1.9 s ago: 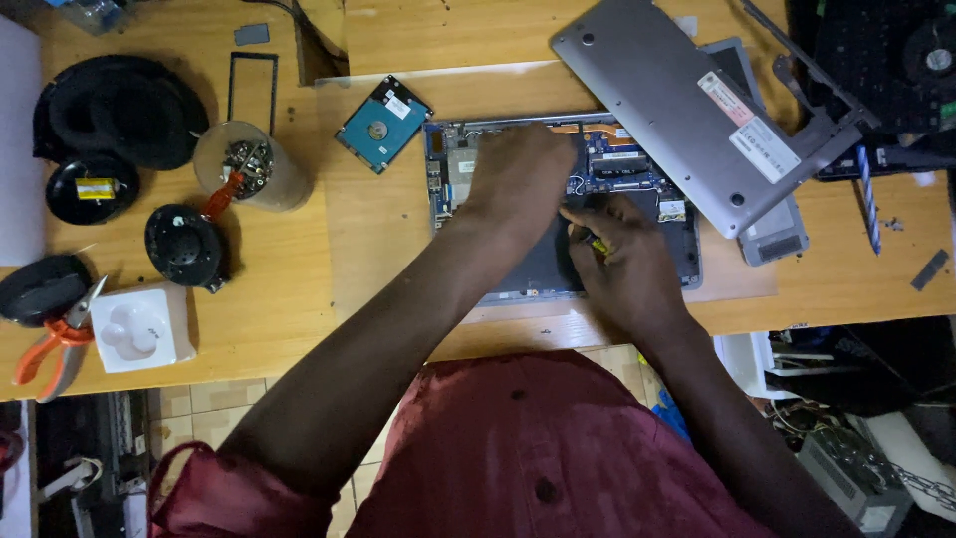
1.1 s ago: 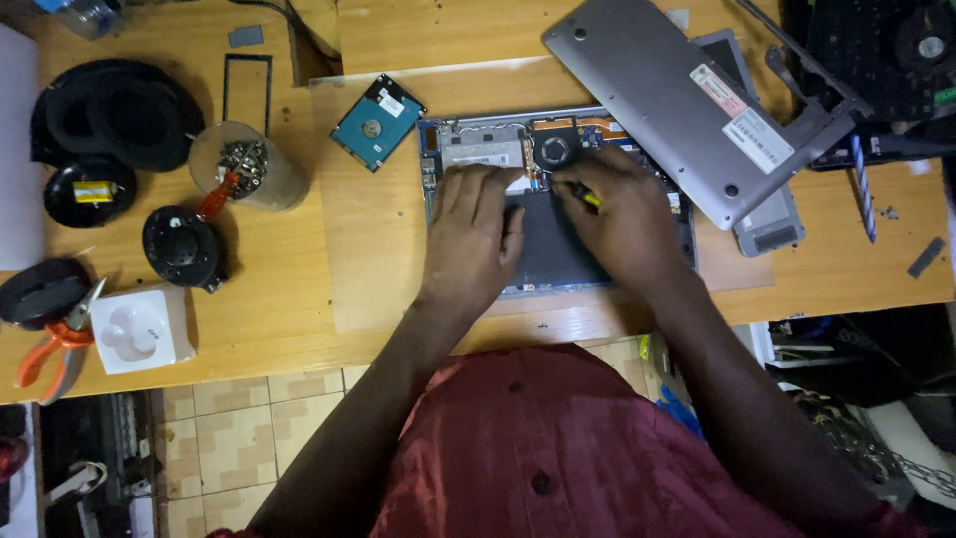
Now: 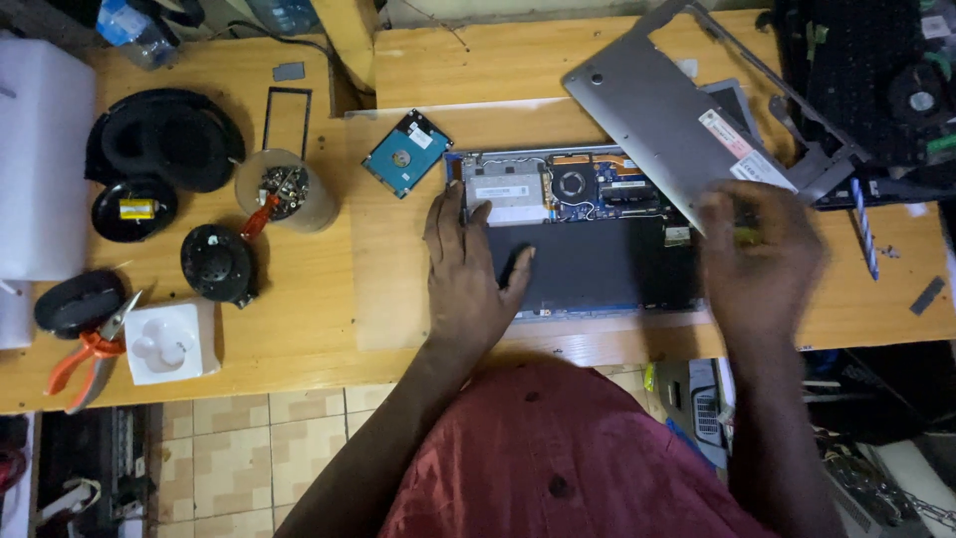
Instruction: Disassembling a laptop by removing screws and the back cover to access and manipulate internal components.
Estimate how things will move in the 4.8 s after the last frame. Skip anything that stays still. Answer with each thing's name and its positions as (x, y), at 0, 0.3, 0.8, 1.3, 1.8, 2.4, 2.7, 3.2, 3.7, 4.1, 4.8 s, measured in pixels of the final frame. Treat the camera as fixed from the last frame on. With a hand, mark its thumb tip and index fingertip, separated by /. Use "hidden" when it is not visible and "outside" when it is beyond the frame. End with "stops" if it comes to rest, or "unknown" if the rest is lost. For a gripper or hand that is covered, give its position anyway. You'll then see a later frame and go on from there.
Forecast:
grey laptop back cover with stickers: (708, 120) (716, 128) (733, 122) (583, 232) (574, 237) (577, 237) (585, 237) (583, 227) (583, 227) (584, 228) (579, 220)
small yellow and black screwdriver: (745, 233) (778, 277) hidden hidden hidden hidden hidden hidden hidden hidden hidden
left hand: (530, 244)/(486, 202) (528, 247)/(485, 202) (444, 216)/(431, 188) (471, 251)/(454, 203) (465, 251)/(451, 206) (491, 237)/(460, 169) (526, 237)/(484, 175) (541, 232)/(493, 155) (599, 235)/(514, 153) (597, 236)/(535, 158) (660, 248)/(656, 153)
right hand: (715, 198)/(714, 193) (795, 213)/(785, 248) (806, 222)/(829, 241) (711, 247)/(710, 217) (695, 243)/(709, 196) (692, 245)/(707, 190) (670, 188)/(696, 150) (673, 185)/(691, 132) (689, 178)/(702, 135) (668, 231)/(708, 205) (683, 214)/(701, 182)

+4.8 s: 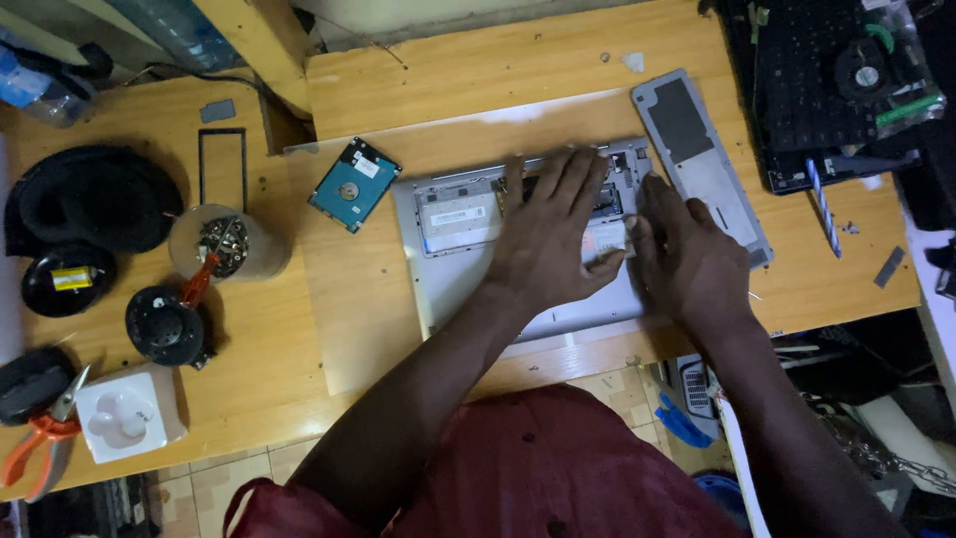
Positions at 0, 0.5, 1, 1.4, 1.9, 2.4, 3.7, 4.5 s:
silver laptop body: (529, 239) (529, 239) (529, 239) (532, 253) (537, 265) (542, 277) (518, 293) (556, 308)
grey laptop back cover with stickers: (529, 245) (533, 250) (531, 252) (533, 253) (537, 263) (543, 272) (523, 288) (560, 319)
left hand: (619, 256)/(603, 161) (630, 262)/(599, 168) (614, 272)/(601, 219) (481, 330)/(410, 299) (455, 322)/(449, 328) (449, 331)/(450, 338) (418, 292)/(435, 287) (423, 312)/(441, 276)
right hand: (637, 221)/(653, 184) (652, 270)/(669, 223) (653, 303)/(675, 265) (640, 291)/(674, 301) (655, 268)/(647, 299) (616, 301)/(608, 351) (660, 293)/(659, 371) (393, 247)/(426, 231)

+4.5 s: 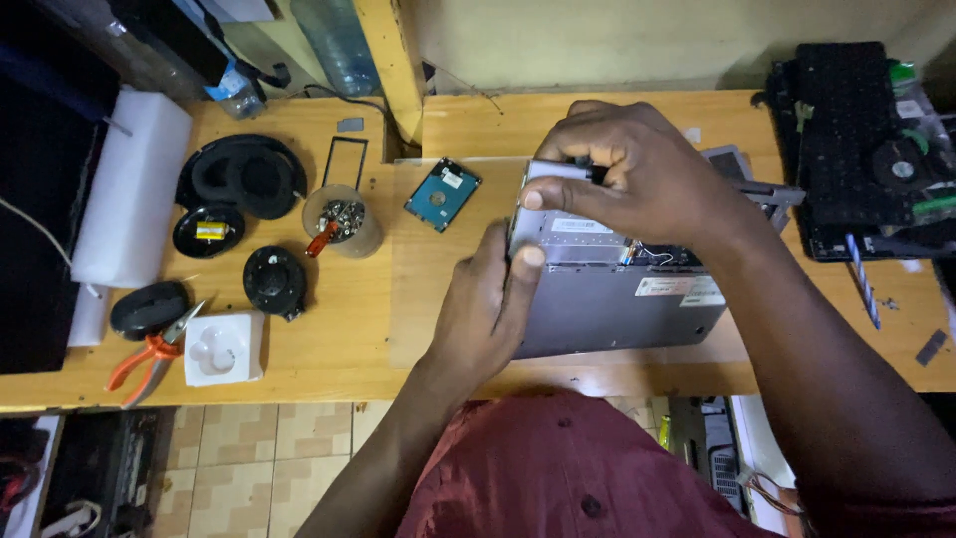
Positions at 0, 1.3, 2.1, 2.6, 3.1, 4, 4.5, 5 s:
silver laptop body: (635, 262) (599, 264) (606, 278) (657, 242) (661, 237) (645, 229) (652, 242) (586, 218)
grey laptop back cover with stickers: (635, 276) (598, 286) (608, 299) (658, 272) (666, 268) (637, 256) (634, 260) (590, 225)
small yellow and black screwdriver: (596, 173) (742, 239) (773, 245) (798, 210) (836, 157) hidden hidden hidden
left hand: (532, 250)/(533, 248) (475, 222)/(481, 226) (627, 269)/(589, 255) (612, 245)/(589, 230) (704, 209)/(669, 192) (634, 196)/(580, 177) (609, 218)/(558, 188) (529, 154)/(523, 153)
right hand: (523, 197)/(542, 196) (675, 243)/(687, 236) (675, 274)/(702, 242) (836, 168)/(788, 180) (757, 163)/(733, 165) (672, 239)/(705, 210) (777, 214)/(754, 245) (691, 221)/(696, 267)

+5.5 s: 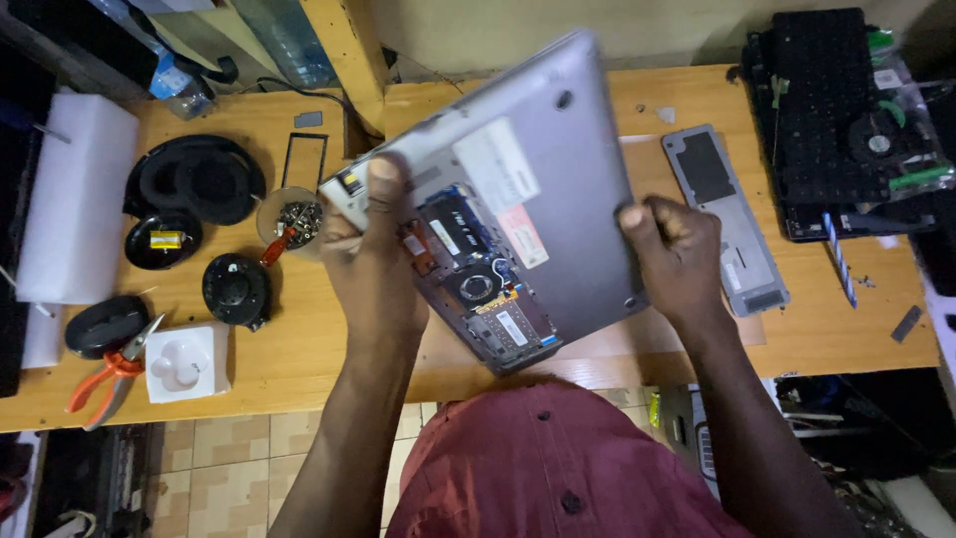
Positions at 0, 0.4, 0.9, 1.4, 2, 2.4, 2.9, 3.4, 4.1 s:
silver laptop body: (500, 217) (512, 242) (548, 291) (540, 279) (533, 262) stops
grey laptop back cover with stickers: (503, 218) (513, 239) (548, 287) (540, 276) (532, 259) stops
teal and black hard drive: (405, 183) (405, 183) (405, 183) (405, 183) (405, 183) (405, 169) (409, 161) (515, 212) (627, 292)
left hand: (387, 158)/(392, 163) (360, 229)/(393, 207) (435, 334)/(416, 345) (431, 307)/(415, 323) (431, 287)/(413, 306) (410, 188)/(386, 158) (425, 177)/(395, 150) (511, 196)/(504, 172) (571, 318)/(574, 268)
right hand: (630, 200)/(649, 256) (627, 227)/(642, 238) (616, 216)/(656, 260) (602, 200)/(647, 242) (603, 191)/(645, 233) (623, 246)/(639, 251) (647, 273)/(662, 273) (646, 255)/(642, 246) (669, 280)/(659, 276)

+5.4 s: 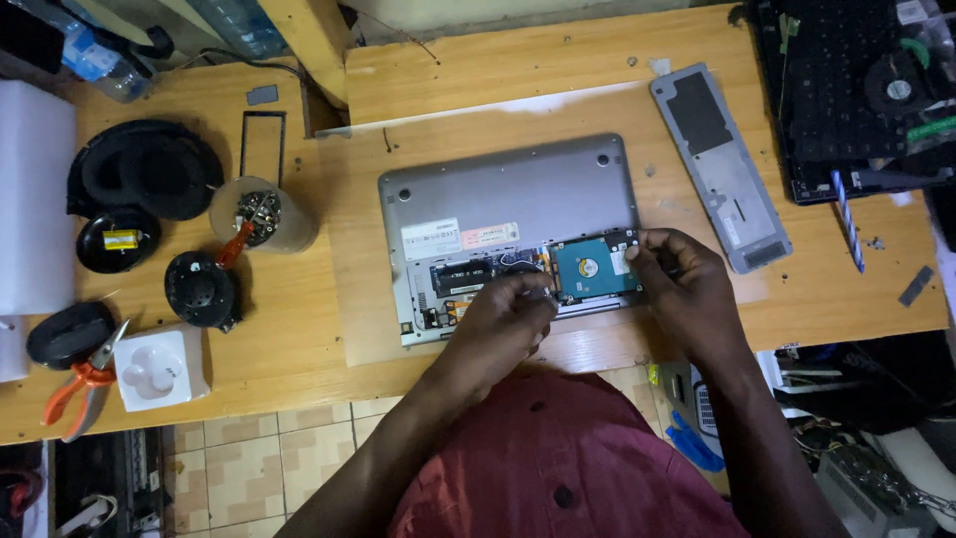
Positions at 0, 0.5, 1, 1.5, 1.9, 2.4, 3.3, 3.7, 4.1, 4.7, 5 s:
left hand: (551, 308)/(552, 284) (550, 298)/(551, 278) (550, 303)/(553, 283) (541, 302)/(545, 290) (538, 287)/(546, 289) (554, 271)/(548, 281) (547, 279)/(544, 274) stops
right hand: (637, 246)/(624, 247) (632, 246)/(624, 245) (631, 245)/(624, 245) (629, 245)/(621, 249) (627, 242)/(622, 251) (633, 241)/(627, 241) (634, 237)/(632, 225) (635, 239)/(632, 227) (633, 243)/(631, 231) (636, 240)/(632, 226) (632, 237)/(622, 220)

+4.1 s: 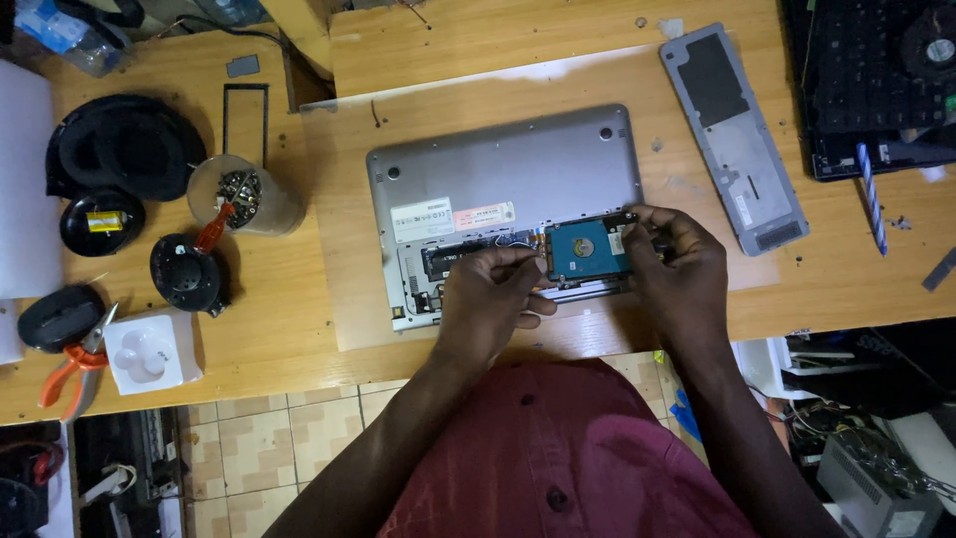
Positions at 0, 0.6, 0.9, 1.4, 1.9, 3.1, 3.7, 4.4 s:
small yellow and black screwdriver: (660, 239) (662, 238) (655, 232) (657, 230) (658, 230) (652, 235) (639, 238) (640, 239)
right hand: (633, 224)/(631, 210) (635, 221)/(631, 206) (631, 218)/(620, 200) (634, 222)/(620, 204) (637, 220)/(622, 203) (630, 229)/(621, 208) (613, 232)/(601, 213) (605, 235)/(630, 206)

